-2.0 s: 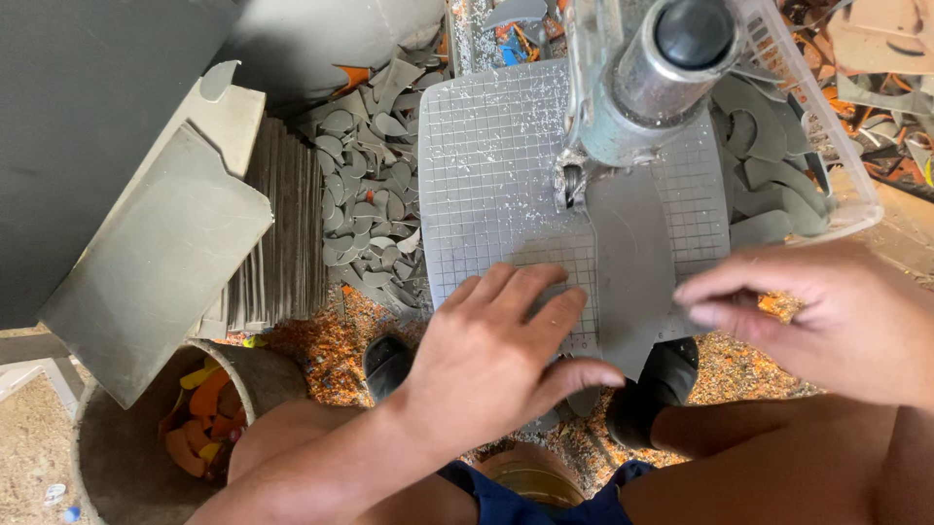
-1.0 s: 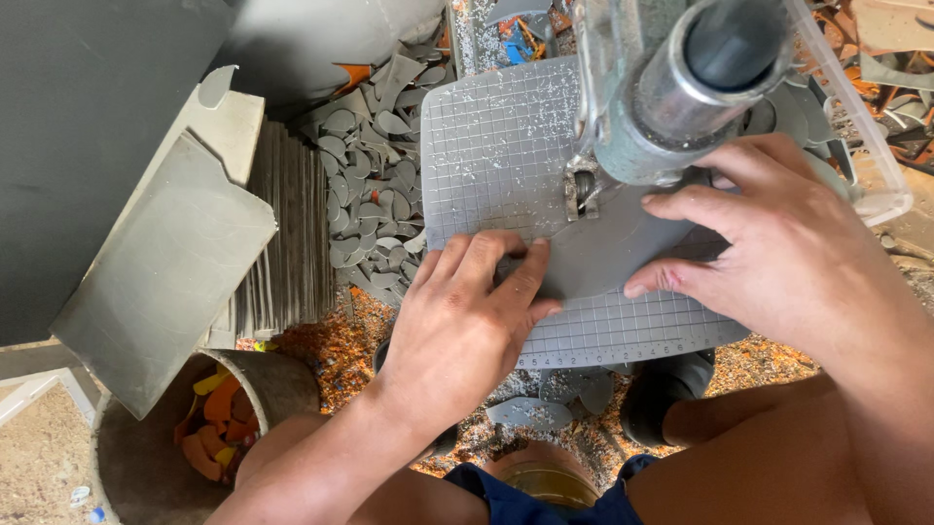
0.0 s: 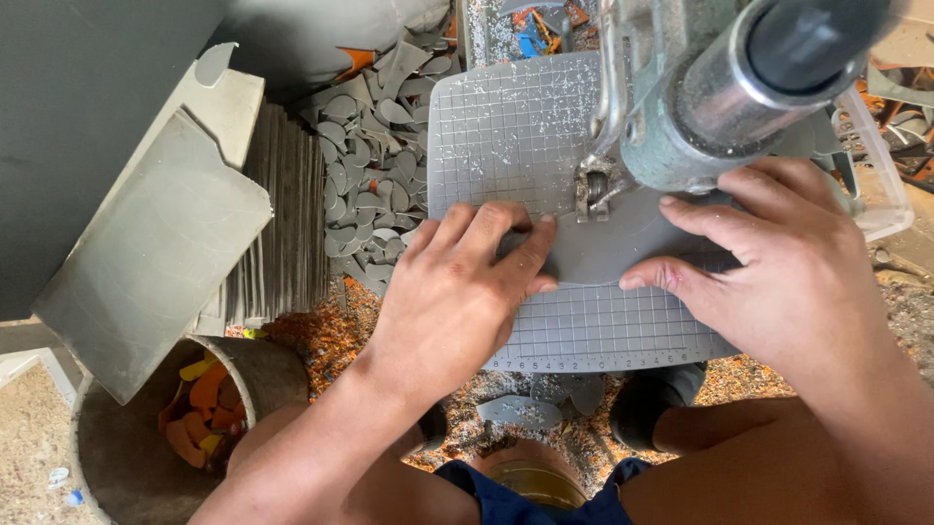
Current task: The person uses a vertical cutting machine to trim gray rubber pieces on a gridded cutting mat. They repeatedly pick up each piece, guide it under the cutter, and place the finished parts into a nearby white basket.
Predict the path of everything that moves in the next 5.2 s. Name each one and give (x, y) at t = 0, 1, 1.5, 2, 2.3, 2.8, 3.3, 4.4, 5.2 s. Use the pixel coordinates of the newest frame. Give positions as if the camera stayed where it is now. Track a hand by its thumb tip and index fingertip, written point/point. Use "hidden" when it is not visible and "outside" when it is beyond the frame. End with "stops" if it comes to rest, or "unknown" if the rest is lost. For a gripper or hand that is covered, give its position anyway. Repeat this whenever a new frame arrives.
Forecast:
gray rubber piece: (610, 242) (600, 221) (600, 220) (599, 217) (609, 227) (612, 227) (602, 228) (603, 226) (597, 231)
left hand: (550, 289)/(549, 226) (527, 239)/(509, 185) (524, 217)/(502, 162) (533, 200)/(495, 156) (593, 341)/(537, 241) (608, 325)/(535, 219) (602, 288)/(527, 192) (579, 245)/(536, 145) (566, 212)/(551, 124)
right hand: (638, 284)/(673, 203) (600, 272)/(679, 220) (593, 267)/(674, 224) (586, 268)/(663, 219) (690, 295)/(677, 244) (675, 303)/(678, 253) (639, 312)/(655, 263) (586, 299)/(625, 257) (559, 300)/(610, 257)

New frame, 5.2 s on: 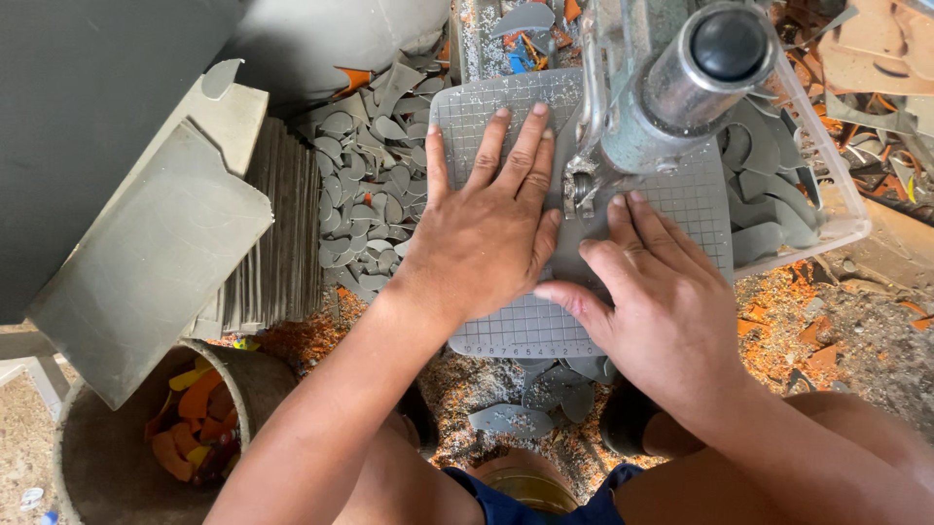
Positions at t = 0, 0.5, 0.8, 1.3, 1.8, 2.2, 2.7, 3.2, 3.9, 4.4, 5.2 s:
gray rubber piece: (584, 230) (587, 226) (588, 219) (583, 210) (581, 203) (584, 196) (584, 190) (585, 183) (587, 174) (587, 173) hidden
left hand: (554, 213)/(541, 132) (603, 290)/(543, 255) (588, 283)/(541, 240) (581, 273)/(535, 218) (570, 262)/(535, 203) (559, 253)/(534, 195) (554, 242)/(536, 181) (550, 230)/(536, 159) (551, 211)/(542, 143) (551, 204)/(542, 134) (532, 135)/(534, 62)
right hand: (548, 295)/(596, 255) (616, 282)/(617, 245) (606, 279)/(621, 212) (600, 269)/(618, 211) (598, 259)/(615, 208) (609, 248)/(613, 210) (609, 249)/(609, 207) (610, 249)/(604, 208) (612, 249)/(602, 202) (613, 247)/(604, 199) (680, 150)/(692, 94)

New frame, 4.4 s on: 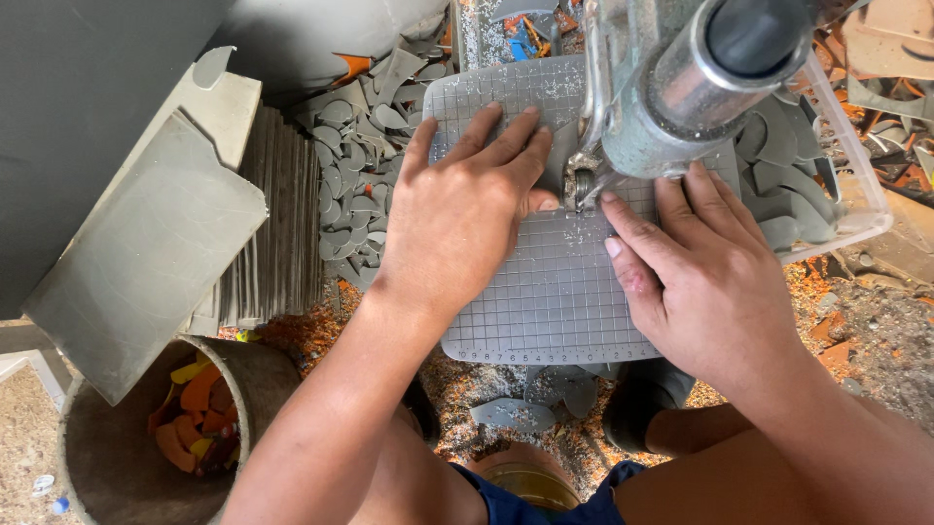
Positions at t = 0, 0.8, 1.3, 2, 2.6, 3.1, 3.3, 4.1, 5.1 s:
gray rubber piece: hidden hidden hidden hidden (593, 432) (618, 316) (607, 298) (597, 248) (590, 229)
left hand: (551, 205)/(542, 131) (531, 131)/(534, 54) (377, 193)/(355, 193) (498, 361)/(485, 349) (561, 452)/(575, 444) (671, 481)/(676, 437) (568, 396)/(550, 361) (555, 308)/(544, 261) (508, 248)/(517, 202)
right hand: (616, 249)/(607, 200) (688, 148)/(702, 89) (848, 134)/(891, 96) (861, 265)/(879, 225) (832, 287)/(835, 222) (667, 390)/(643, 320) (672, 333)/(638, 305) (645, 280)/(639, 226) (593, 273)/(630, 226)

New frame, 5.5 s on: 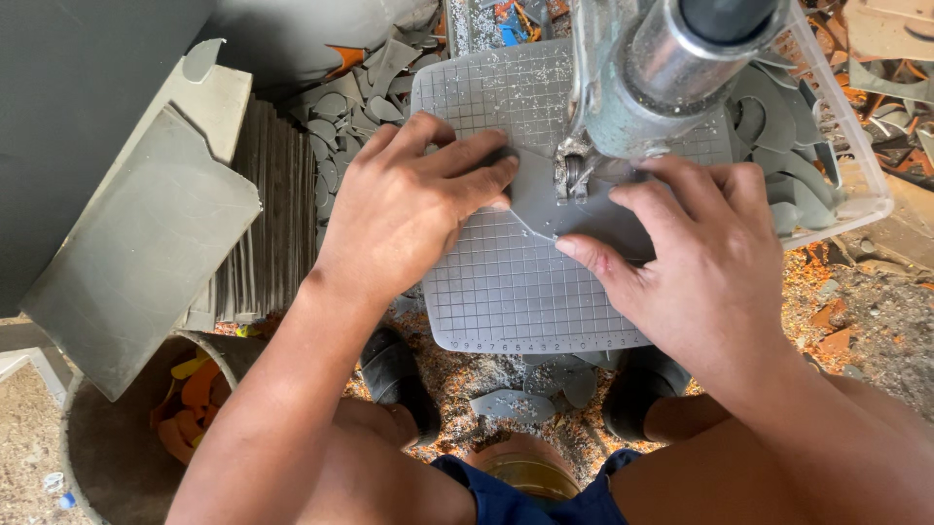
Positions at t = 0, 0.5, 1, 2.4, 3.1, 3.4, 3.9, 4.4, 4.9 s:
left hand: (491, 206)/(504, 166) (499, 178)/(486, 146) (577, 298)/(526, 213) (547, 230)/(519, 151) (531, 192)/(533, 118) (529, 184)/(536, 111) (584, 270)/(517, 225) (572, 265)/(521, 214) (563, 254)/(516, 197)
right hand: (566, 251)/(624, 201) (551, 250)/(621, 186) (652, 294)/(648, 255) (565, 289)/(600, 240) (539, 276)/(580, 228) (529, 276)/(574, 226) (634, 186)/(651, 110) (603, 230)/(613, 178) (608, 226)/(618, 174)

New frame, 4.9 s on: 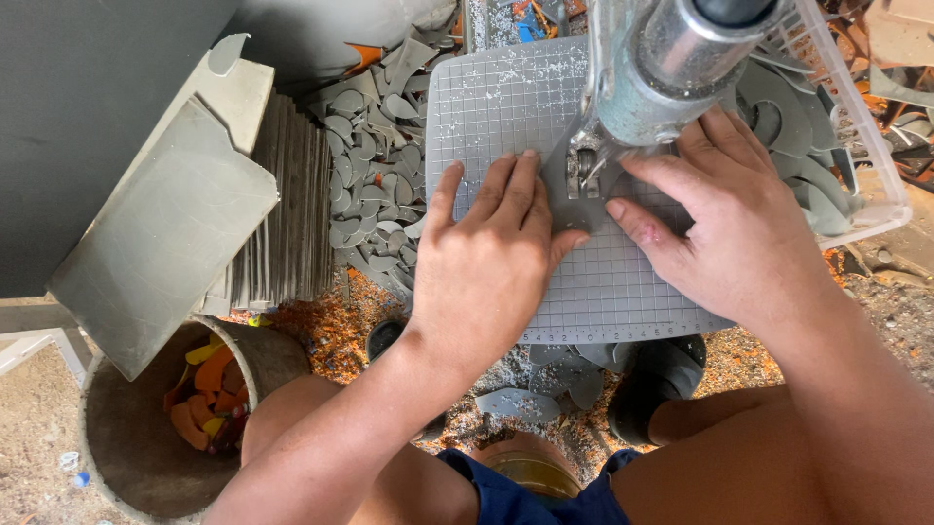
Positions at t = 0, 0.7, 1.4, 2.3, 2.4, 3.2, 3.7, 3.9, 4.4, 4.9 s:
gray rubber piece: (588, 187) (587, 172) (585, 159) (586, 152) (587, 151) hidden hidden hidden hidden hidden
left hand: (575, 243)/(529, 186) (566, 225)/(530, 168) (559, 205)/(536, 134) (560, 183)/(540, 109) (559, 179)/(541, 105) (489, 95)/(499, 26) (415, 237)/(407, 233) (454, 347)/(452, 336) (544, 345)/(538, 328) (558, 394)/(556, 391)
right hand: (620, 216)/(632, 164) (615, 205)/(628, 160) (619, 199)/(633, 156) (618, 198)/(637, 154) (618, 198)/(637, 155) (693, 104)/(696, 36) (883, 139)/(925, 113) unknown

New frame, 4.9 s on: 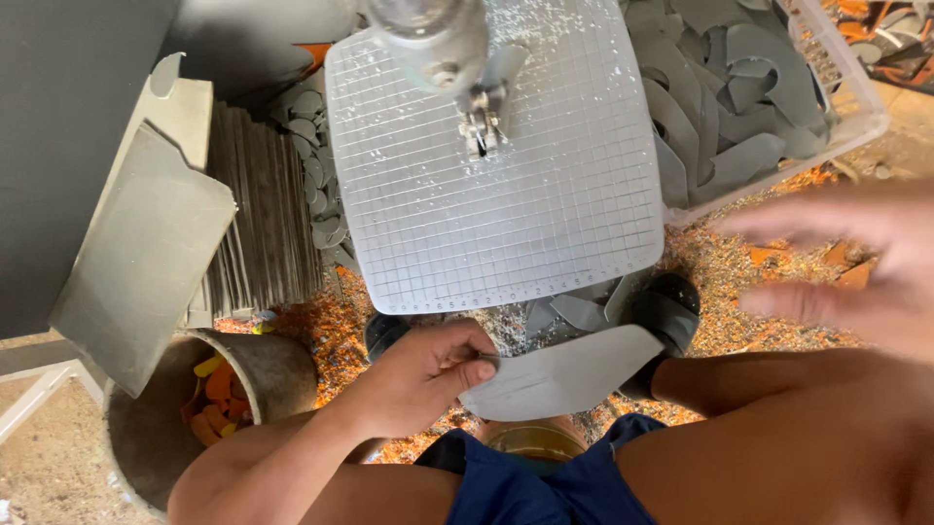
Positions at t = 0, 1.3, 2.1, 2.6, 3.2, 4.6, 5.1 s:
gray rubber piece: (562, 376) (492, 187) (490, 181) (477, 175) (464, 171) (479, 173) (485, 181)
left hand: (493, 367)/(495, 365) (426, 264)/(420, 227) (420, 247)/(420, 217) (413, 223)/(399, 189) (397, 190)/(361, 147) (420, 208)/(401, 179) (470, 242)/(419, 175)
right hand: (749, 292)/(730, 217) (549, 222)/(545, 164) (566, 193)/(550, 149) (542, 203)/(537, 142) (508, 213)/(527, 159) (541, 247)/(529, 182) (554, 254)/(542, 201)

